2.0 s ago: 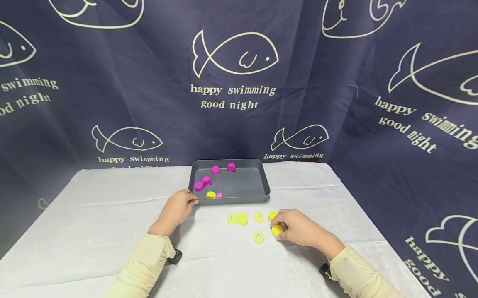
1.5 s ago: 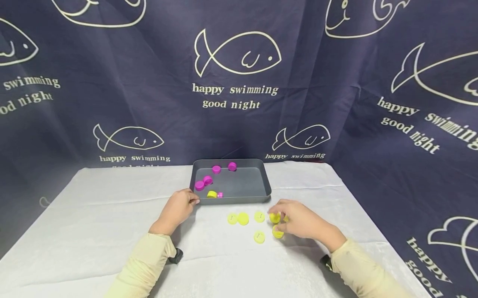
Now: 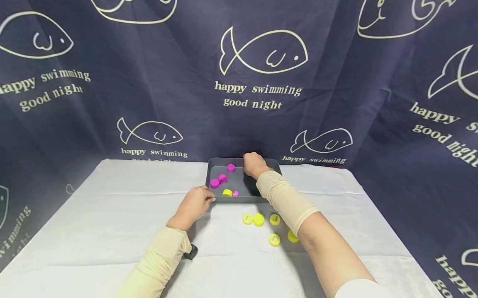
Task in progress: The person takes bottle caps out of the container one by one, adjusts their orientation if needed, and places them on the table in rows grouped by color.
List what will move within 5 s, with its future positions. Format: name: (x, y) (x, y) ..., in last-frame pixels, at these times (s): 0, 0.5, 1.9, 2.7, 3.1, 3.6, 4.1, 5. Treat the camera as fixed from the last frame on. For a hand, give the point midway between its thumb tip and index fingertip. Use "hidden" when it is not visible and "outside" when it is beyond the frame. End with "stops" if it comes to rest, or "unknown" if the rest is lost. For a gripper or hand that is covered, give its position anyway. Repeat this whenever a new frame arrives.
magenta bottle cap: hidden hidden (230, 196) (223, 218) stops
left hand: (218, 200) (219, 200) (218, 200) (218, 200) (218, 199) (219, 200) (220, 200) (229, 173)
right hand: (251, 165) (248, 163) (234, 197) (225, 221) (263, 193) (285, 198) (289, 205) (288, 205)

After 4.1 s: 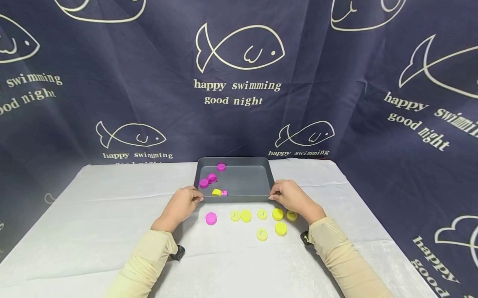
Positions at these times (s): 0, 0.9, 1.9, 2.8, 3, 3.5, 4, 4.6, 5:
magenta bottle cap: (212, 178) (212, 178) (214, 178) (199, 210) (200, 212) (201, 215) stops
left hand: (207, 199) (215, 172) (220, 180) (206, 215) (205, 218) (206, 221) (208, 204) (231, 189) (230, 193)

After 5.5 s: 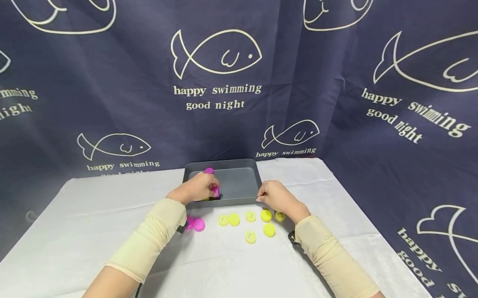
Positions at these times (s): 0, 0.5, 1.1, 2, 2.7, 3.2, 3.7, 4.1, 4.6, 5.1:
magenta bottle cap: (215, 191) (202, 189) (178, 213) (177, 226) stops
yellow bottle cap: (203, 197) (203, 197) (203, 197) (203, 197) (203, 197) (203, 197) (205, 198) (206, 197) (207, 195) (208, 188)
left hand: (222, 193) (210, 192) (184, 216) (178, 229) (181, 210) (202, 189) (207, 195) (210, 199) (209, 199) (218, 187)

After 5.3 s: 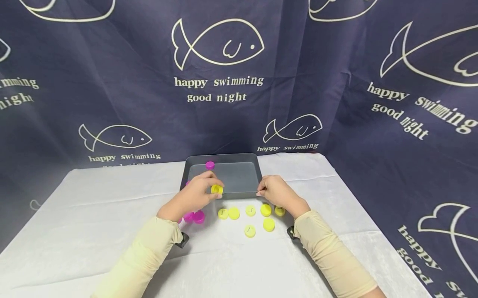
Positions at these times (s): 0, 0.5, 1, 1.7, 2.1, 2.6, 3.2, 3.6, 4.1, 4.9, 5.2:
yellow bottle cap: (217, 190) (236, 219) (240, 230) stops
magenta bottle cap: (187, 184) (187, 184) (187, 184) (187, 184) (187, 184) (187, 184) (191, 186) (191, 187) (192, 187) (199, 210) (201, 226)
left hand: (227, 192) (241, 226) (243, 239) (241, 237) (228, 201) (199, 178) (195, 187) (195, 188) (195, 188) (207, 216) (207, 235)

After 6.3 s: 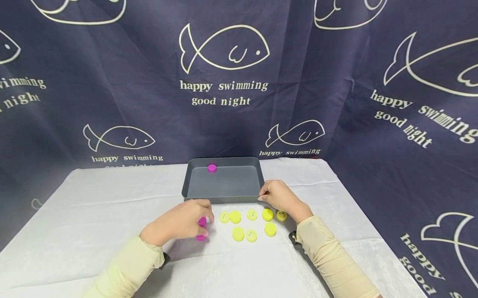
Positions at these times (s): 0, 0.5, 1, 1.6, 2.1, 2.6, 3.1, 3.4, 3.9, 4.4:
magenta bottle cap: (212, 168) (212, 168) (212, 167) (213, 169) (214, 168) (213, 170) (212, 170) (206, 165) (194, 195) hidden
left hand: (214, 228) (217, 185) (218, 167) (218, 164) (219, 168) (217, 172) (215, 170) (210, 165) (197, 198) unknown

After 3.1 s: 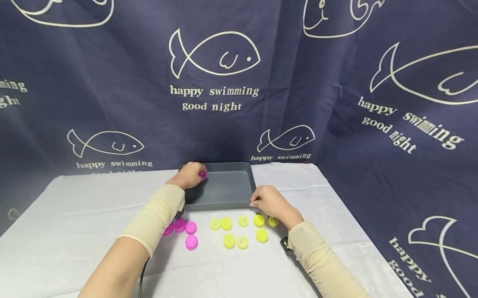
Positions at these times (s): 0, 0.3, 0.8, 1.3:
magenta bottle cap: (203, 175) (197, 171) (184, 202) hidden
left hand: (206, 176) (201, 171) (187, 205) unknown

